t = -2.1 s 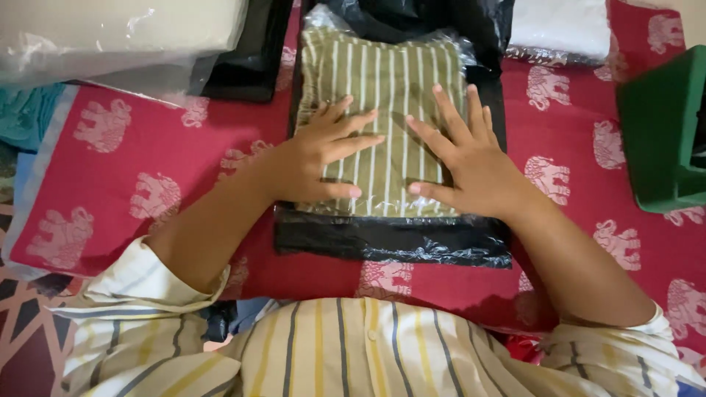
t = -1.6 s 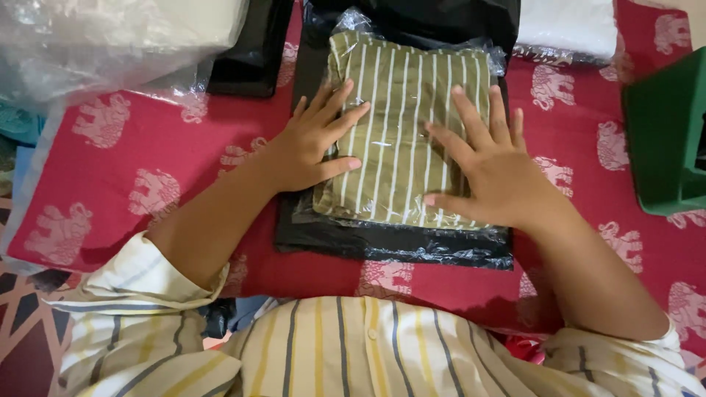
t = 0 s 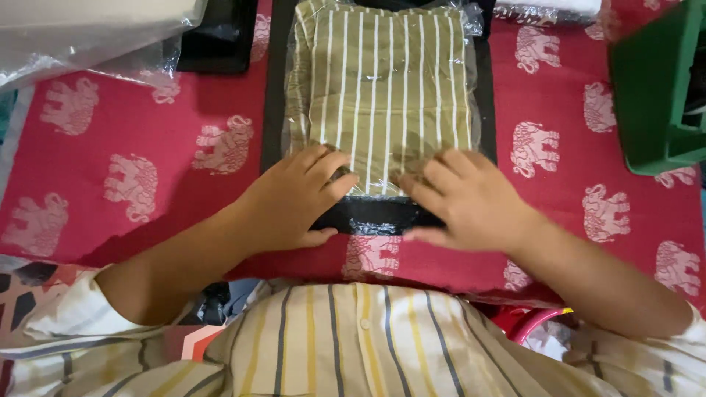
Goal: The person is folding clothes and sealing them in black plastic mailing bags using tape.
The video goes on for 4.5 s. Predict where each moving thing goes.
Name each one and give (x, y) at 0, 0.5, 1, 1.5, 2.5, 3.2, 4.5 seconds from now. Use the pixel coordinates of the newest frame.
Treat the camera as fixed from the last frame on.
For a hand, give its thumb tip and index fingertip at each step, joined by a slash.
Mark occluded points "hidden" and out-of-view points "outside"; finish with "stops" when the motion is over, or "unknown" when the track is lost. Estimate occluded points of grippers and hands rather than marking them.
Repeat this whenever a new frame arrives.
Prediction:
olive striped garment in clear plastic: (383, 101) (382, 101) (382, 97) (374, 100) (374, 88) (378, 87) (383, 108)
black plastic bag: (377, 214) (379, 206) (379, 199) (386, 189) (386, 167) (386, 169) (380, 171)
left hand: (332, 230)/(357, 176) (337, 211)/(335, 198) (331, 193)/(331, 185) (338, 167)/(325, 188) (340, 184)/(361, 166) (339, 182)/(358, 166) (313, 146)/(322, 143)
right hand: (398, 240)/(397, 181) (420, 221)/(428, 210) (440, 204)/(439, 196) (455, 185)/(466, 198) (443, 147)/(426, 147) (427, 204)/(424, 158) (440, 173)/(429, 173)

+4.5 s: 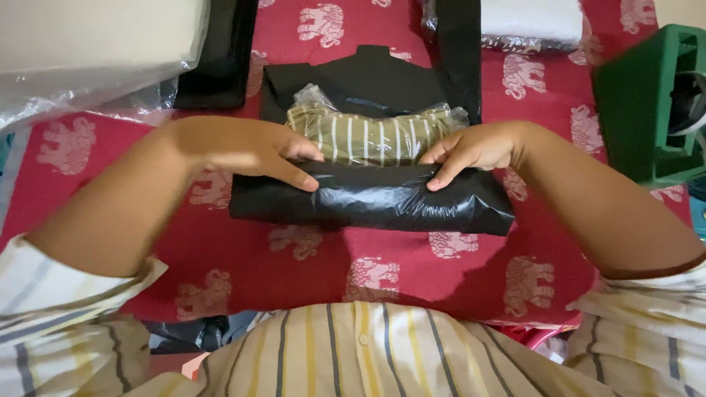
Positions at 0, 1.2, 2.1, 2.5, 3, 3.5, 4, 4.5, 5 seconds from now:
olive striped garment in clear plastic: (373, 138) (372, 133) (381, 168) (363, 172) (338, 169) (314, 165) (312, 165) hidden hidden
black plastic bag: (372, 195) (388, 189) (369, 210) (368, 202) (362, 193) (362, 202) (363, 200) (375, 197) (374, 191)
left hand: (309, 173)/(317, 171) (339, 180)/(382, 180) (321, 246)/(343, 183) (325, 240)/(326, 179) (317, 191)/(315, 174) (289, 138)/(291, 134) (268, 88)/(270, 93) (330, 260)/(350, 161) (325, 241)/(344, 162)
right hand: (429, 196)/(419, 196) (472, 160)/(479, 155) (434, 251)/(400, 188) (436, 231)/(400, 196) (430, 214)/(400, 194) (436, 225)/(405, 202) (442, 227)/(403, 206) (441, 217)/(397, 193) (445, 216)/(409, 171)

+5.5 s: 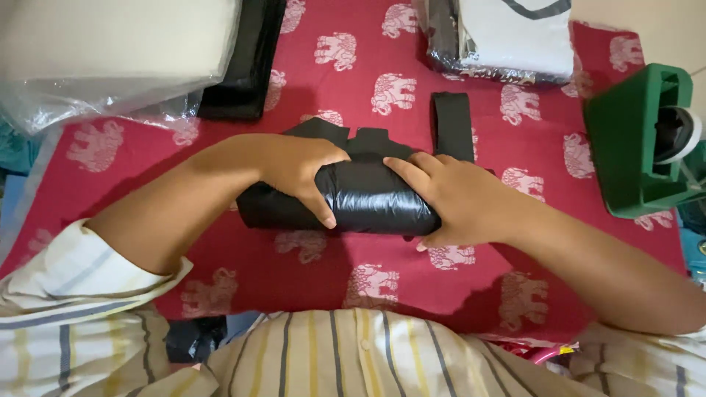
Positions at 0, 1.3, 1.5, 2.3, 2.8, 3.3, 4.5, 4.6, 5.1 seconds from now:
black plastic bag: (373, 193) (354, 197) (355, 197) (369, 184) (392, 169) (405, 152) (382, 153) stops
left hand: (337, 233)/(342, 185) (358, 159)/(362, 134) (363, 158)/(361, 140) (366, 152)/(363, 147) (384, 176)/(386, 145) (396, 161)/(395, 137) (378, 156)/(384, 132) (373, 153)/(378, 139) (362, 137)/(375, 138)
right hand: (424, 253)/(391, 163) (420, 250)/(379, 167) (421, 248)/(380, 166) (415, 231)/(388, 157) (404, 221)/(423, 160) (425, 157)/(431, 120) (398, 164)/(395, 152) (398, 165)/(394, 153) (410, 146)/(396, 144)

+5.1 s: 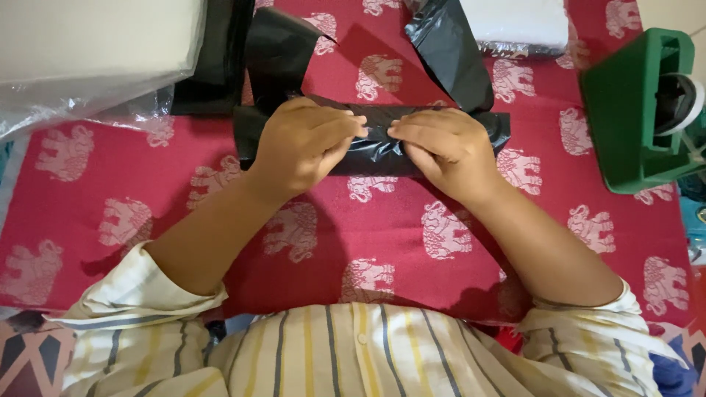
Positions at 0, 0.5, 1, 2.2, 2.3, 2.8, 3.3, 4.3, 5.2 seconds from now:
black plastic bag: (374, 141) (373, 142) (373, 142) (378, 135) (383, 133) (370, 131) (370, 128) (367, 127) (373, 144)
piece of clear tape: hidden hidden hidden hidden hidden (675, 117) (667, 119) (659, 138) (377, 123)
left hand: (352, 127)/(366, 126) (359, 124)/(366, 111) (365, 127)/(366, 125) (370, 142)/(366, 130) (367, 143)/(366, 130) (354, 129)/(352, 125) (352, 130)/(349, 127) (347, 129)/(345, 124) (363, 135)/(361, 129)
right hand: (402, 134)/(388, 132) (406, 130)/(390, 136) (396, 137)/(390, 118) (395, 156)/(395, 137) (399, 155)/(399, 130) (686, 96)/(686, 123) (676, 100)/(664, 118) (664, 141)/(659, 161) (386, 126)/(368, 87)

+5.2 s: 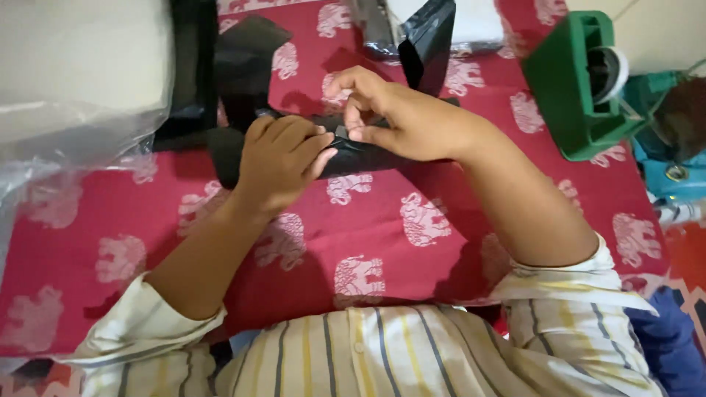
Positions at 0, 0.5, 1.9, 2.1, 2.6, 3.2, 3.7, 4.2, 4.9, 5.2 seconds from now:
black plastic bag: (344, 152) (341, 151) (344, 150) (347, 147) (346, 147) (348, 138) (330, 104) (316, 99) (316, 105) (311, 104)
left hand: (333, 145)/(331, 139) (336, 145)/(325, 141) (333, 145)/(329, 140) (336, 152)/(330, 140) (336, 153)/(331, 144) (339, 191)/(344, 112) (306, 94)/(305, 87) (305, 147)/(282, 99) (321, 183)/(312, 162) (315, 173)/(314, 154)
right hand: (353, 133)/(328, 99) (347, 129)/(320, 96) (341, 135)/(333, 104) (340, 143)/(343, 110) (364, 139)/(348, 101) (460, 67)/(471, 46) (443, 111)/(416, 94) (362, 189)/(344, 169) (364, 176)/(357, 157) (352, 193)/(351, 158)

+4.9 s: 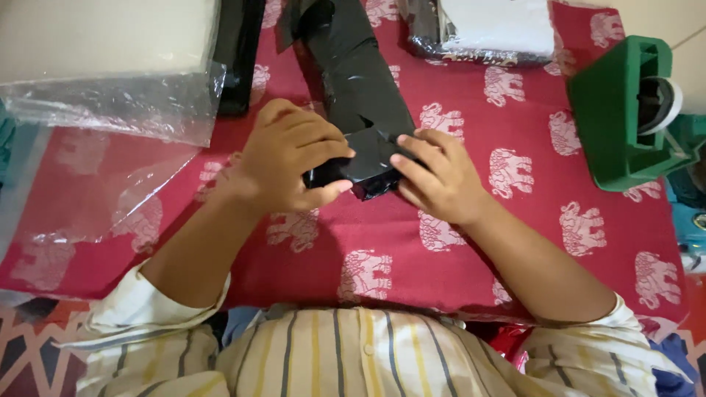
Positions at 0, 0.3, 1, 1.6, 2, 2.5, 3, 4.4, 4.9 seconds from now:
black plastic bag: (359, 97) (353, 96) (352, 101) (358, 85) (368, 118) (382, 148) (380, 154) (336, 108) (331, 106)
left hand: (353, 181)/(347, 157) (348, 169)/(349, 148) (323, 149)/(334, 150) (369, 142)/(376, 128) (382, 150)/(414, 119) (405, 139)/(433, 116) (393, 133)/(405, 133) (362, 222)/(365, 171) (341, 192)/(362, 156)
right hand: (394, 177)/(391, 157) (380, 194)/(385, 157) (394, 175)/(402, 146) (401, 164)/(418, 132) (433, 137)/(428, 135) (398, 161)/(451, 112) (441, 151)/(432, 143) (386, 200)/(399, 163) (384, 182)/(395, 141)

